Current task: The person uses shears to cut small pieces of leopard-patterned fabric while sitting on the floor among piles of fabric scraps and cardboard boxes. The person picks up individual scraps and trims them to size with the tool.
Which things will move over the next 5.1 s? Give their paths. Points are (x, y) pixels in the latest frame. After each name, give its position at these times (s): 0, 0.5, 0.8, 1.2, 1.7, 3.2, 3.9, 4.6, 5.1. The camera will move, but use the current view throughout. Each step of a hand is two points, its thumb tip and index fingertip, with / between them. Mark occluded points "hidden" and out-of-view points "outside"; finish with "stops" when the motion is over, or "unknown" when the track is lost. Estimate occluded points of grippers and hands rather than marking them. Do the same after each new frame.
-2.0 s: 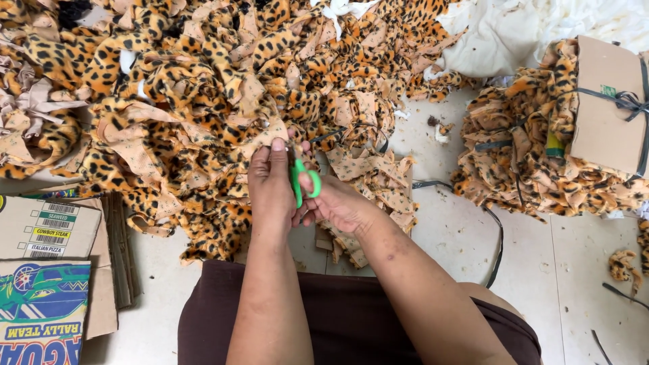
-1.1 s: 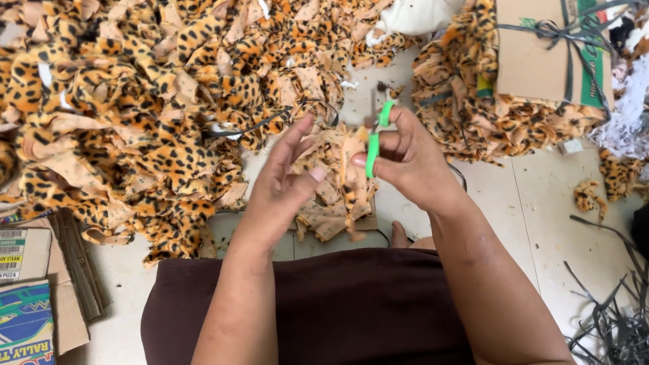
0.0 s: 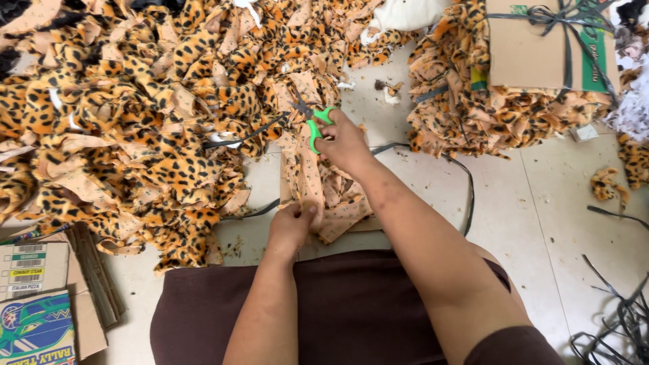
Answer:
green-handled scissors: (313, 120) (302, 124) (306, 150) (288, 152) (312, 145) (195, 195) (205, 199) (399, 129) (388, 139)
narrow leopard fabric strip: (305, 167) (294, 174) (289, 179) (287, 175) (288, 165) (288, 181) stops
small leopard fabric scrap: hidden hidden hidden hidden hidden (167, 171) (167, 176) (365, 163) (360, 178)
left hand: (314, 206)/(299, 208) (293, 206)/(289, 211) (293, 200)/(282, 204) (303, 208)/(296, 188) (304, 198)/(294, 187) (173, 174)/(173, 178) (136, 184)/(128, 176) (361, 170)/(366, 156) (354, 185)/(354, 174)
right hand: (316, 144)/(322, 122) (307, 147)/(318, 124) (314, 169)/(318, 147) (288, 172)/(291, 156) (303, 162)/(309, 149) (186, 197)/(197, 227) (206, 213)/(217, 239) (395, 137)/(373, 154) (373, 145)/(370, 153)

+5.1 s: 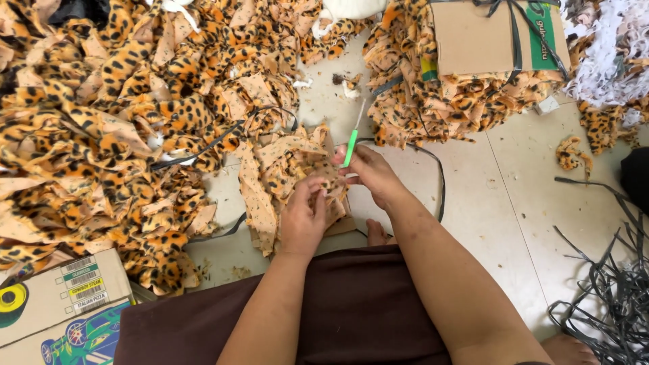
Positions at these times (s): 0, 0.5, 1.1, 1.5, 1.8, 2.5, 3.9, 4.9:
green-handled scissors: (354, 138) (341, 149) (332, 142) (342, 129) (331, 157) (193, 104) (215, 191) (203, 98)
small leopard fabric scrap: (330, 182) (323, 187) (342, 187) (332, 184) (333, 188) hidden hidden hidden
left hand: (324, 191)/(323, 180) (294, 184)/(294, 167) (340, 199)/(328, 196) (333, 206)/(327, 207) (334, 211)/(331, 194) (171, 169)/(158, 143) (162, 162)/(171, 155) (82, 168)/(113, 128)
right hand: (338, 146)/(338, 153) (327, 166)/(334, 150) (343, 163)/(343, 140) (347, 148)/(350, 129) (335, 174)/(336, 156) (176, 125)/(190, 120) (204, 197)/(218, 216) (198, 105)/(189, 121)

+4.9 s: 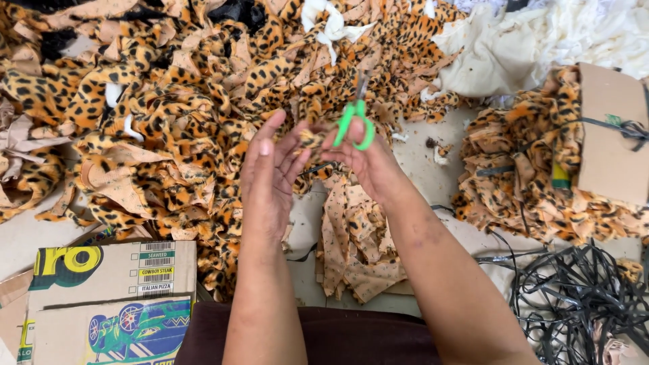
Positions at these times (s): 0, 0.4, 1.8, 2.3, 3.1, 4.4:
green-handled scissors: (356, 114) (366, 103) (263, 181) (293, 192) (256, 173) (302, 264)
wide leopard fabric piece: hidden hidden (219, 216) (242, 227) (236, 214) (269, 198)
left hand: (261, 140)/(276, 114) (233, 156)/(315, 161) (219, 228)/(210, 213) (230, 249)/(219, 231) (230, 221)/(219, 193) (257, 213)/(276, 198)
right hand: (358, 119)/(326, 127) (372, 124)/(316, 154) (242, 196)/(245, 201) (276, 197)/(262, 199) (230, 185)/(238, 196) (304, 272)/(296, 297)

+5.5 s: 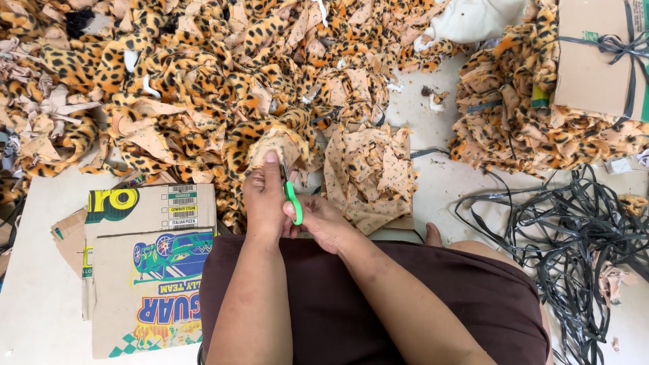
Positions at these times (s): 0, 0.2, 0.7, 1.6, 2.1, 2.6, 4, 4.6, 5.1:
green-handled scissors: (290, 191) (302, 182) (303, 187) (306, 178) (300, 182) (296, 193) (314, 152) (364, 89) (522, 95)
wide leopard fabric piece: (274, 150) (282, 154) (288, 156) (287, 157) (278, 162) (269, 164) (286, 170) (305, 135) (401, 132)
left hand: (272, 157)/(285, 190) (286, 163)/(296, 198) (289, 168)/(297, 200) (292, 176)/(297, 206) (285, 177)/(287, 202) (272, 170)/(275, 200) (225, 163)/(247, 132) (275, 160)/(256, 123) (351, 170)/(325, 152)
right hand: (280, 205)/(284, 219) (290, 190)/(285, 207) (295, 194)/(289, 209) (298, 183)/(290, 201) (299, 181)/(283, 198) (292, 196)/(284, 219) (304, 175)/(291, 172) (354, 117)/(339, 119) (515, 103)/(476, 102)

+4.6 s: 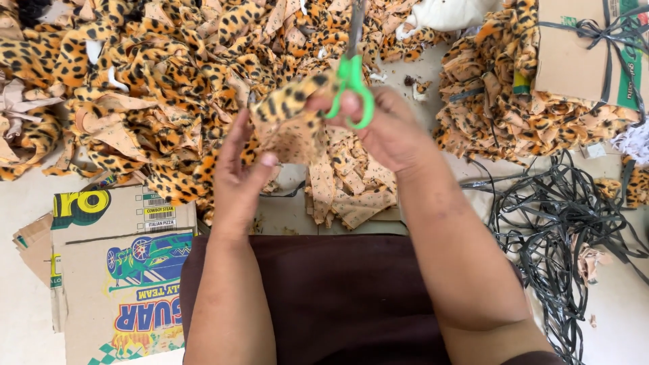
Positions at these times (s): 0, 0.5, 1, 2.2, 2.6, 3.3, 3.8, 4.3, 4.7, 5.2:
green-handled scissors: (351, 73) (508, 76) (540, 125) (448, 156) (439, 155) (394, 164) (334, 194) (386, 148) (389, 148) (377, 157)
wide leopard fabric piece: (291, 124) (421, 124) (482, 129) (395, 145) (401, 146) (394, 136) (384, 140) (381, 133) (396, 124) (387, 124)
left hand: (261, 151)/(238, 113) (339, 158)/(312, 143) (354, 152)/(353, 157) (341, 155)/(326, 162) (339, 158)/(331, 160) (310, 174)/(309, 164) (313, 185)/(312, 175) (321, 166)/(312, 168) (311, 150)/(314, 161) (352, 162)/(345, 135)
right hand: (342, 102)/(326, 105) (502, 84)/(462, 85) (547, 136)/(495, 118) (444, 151)/(420, 154) (420, 153)/(415, 164) (379, 171)/(380, 168) (339, 203)/(341, 189) (375, 157)/(364, 154) (376, 154)/(361, 155) (364, 166)/(367, 153)

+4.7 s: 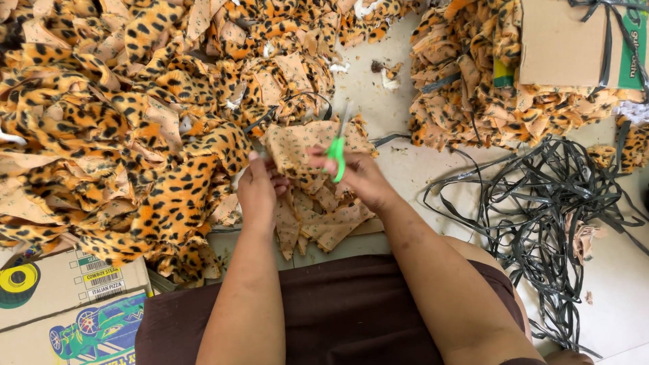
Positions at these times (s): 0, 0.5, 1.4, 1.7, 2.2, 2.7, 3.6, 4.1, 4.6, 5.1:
green-handled scissors: (339, 148) (333, 153) (327, 158) (312, 146) (48, 186) outside (295, 292) (327, 229) (287, 282) (287, 265)
wide leopard fabric piece: (309, 149) (311, 140) (323, 216) stops
long leopard fabric piece: (185, 185) (185, 185) (168, 195) (12, 235) hidden hidden (221, 308) (235, 329) (236, 339) (246, 310)
left hand: (255, 157)/(266, 164) (307, 162)/(294, 133) (236, 162)/(224, 145) (65, 174)/(46, 143) outside (149, 229)/(144, 213) (237, 229)/(239, 221) (251, 234)/(265, 227) (247, 233)/(272, 259) (265, 235)/(293, 237)
right hand: (321, 160)/(310, 158) (318, 168)/(322, 150) (307, 171)/(316, 150) (291, 172)/(292, 151) (14, 270)/(14, 216) outside (303, 313)/(282, 314) (324, 245)/(292, 238) (281, 308)/(285, 308) (275, 287)/(278, 284)

